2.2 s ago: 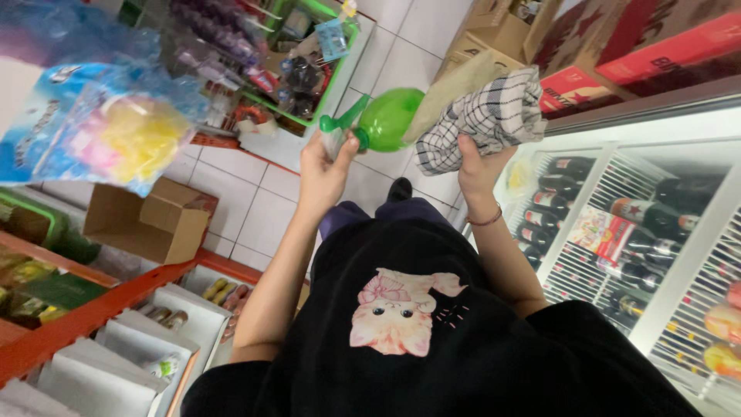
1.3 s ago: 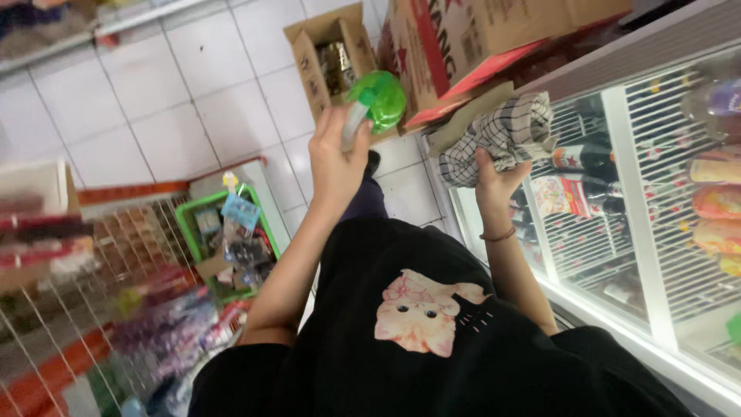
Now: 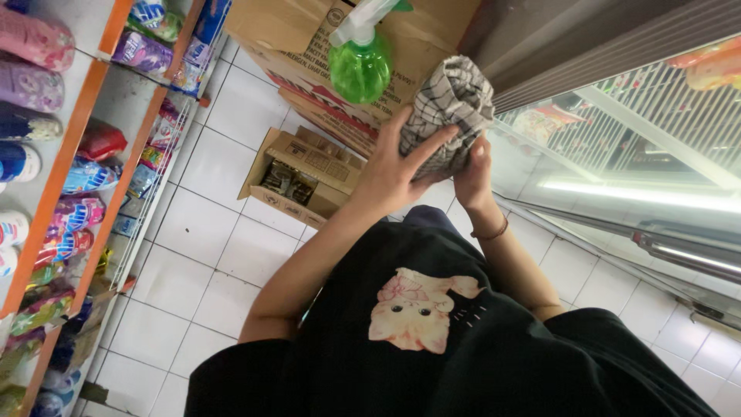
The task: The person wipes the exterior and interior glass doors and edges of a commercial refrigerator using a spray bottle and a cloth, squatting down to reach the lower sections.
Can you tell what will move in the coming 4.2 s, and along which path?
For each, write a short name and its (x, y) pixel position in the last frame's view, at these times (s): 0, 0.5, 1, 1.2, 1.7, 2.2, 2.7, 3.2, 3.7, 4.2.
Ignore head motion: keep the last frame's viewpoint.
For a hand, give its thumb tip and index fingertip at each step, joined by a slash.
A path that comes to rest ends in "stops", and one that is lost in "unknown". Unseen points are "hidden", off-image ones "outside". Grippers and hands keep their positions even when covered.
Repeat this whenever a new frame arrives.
black and white checkered cloth: (447, 114) (424, 61) (429, 66) (431, 70) (431, 70) hidden hidden hidden hidden hidden
olive green cloth: (455, 124) (490, 141) (495, 146) (501, 160) (654, 245) (733, 360) (740, 376) outside outside outside
left hand: (442, 179)/(454, 131) (414, 122)/(434, 82) (440, 150)/(443, 103) (476, 170)/(482, 150) (629, 262)/(641, 248) (709, 334)/(721, 324) (710, 379)/(732, 353) outside outside outside
right hand: (478, 145)/(453, 115) (506, 160)/(514, 145) (508, 169)/(512, 157) (521, 177)/(542, 157) (656, 269)/(682, 244) outside outside outside outside outside

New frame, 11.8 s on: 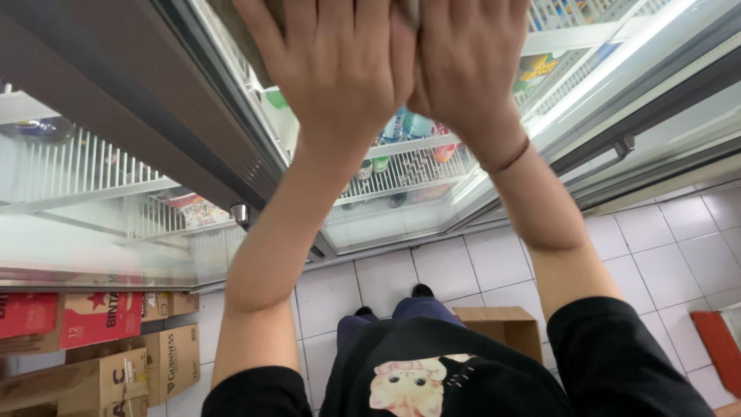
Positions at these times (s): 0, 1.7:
olive green cloth: (405, 17) (416, 63)
left hand: (378, 56)/(366, 38) (483, 69)/(485, 37)
right hand: (405, 65)/(424, 4) (492, 61)/(516, 7)

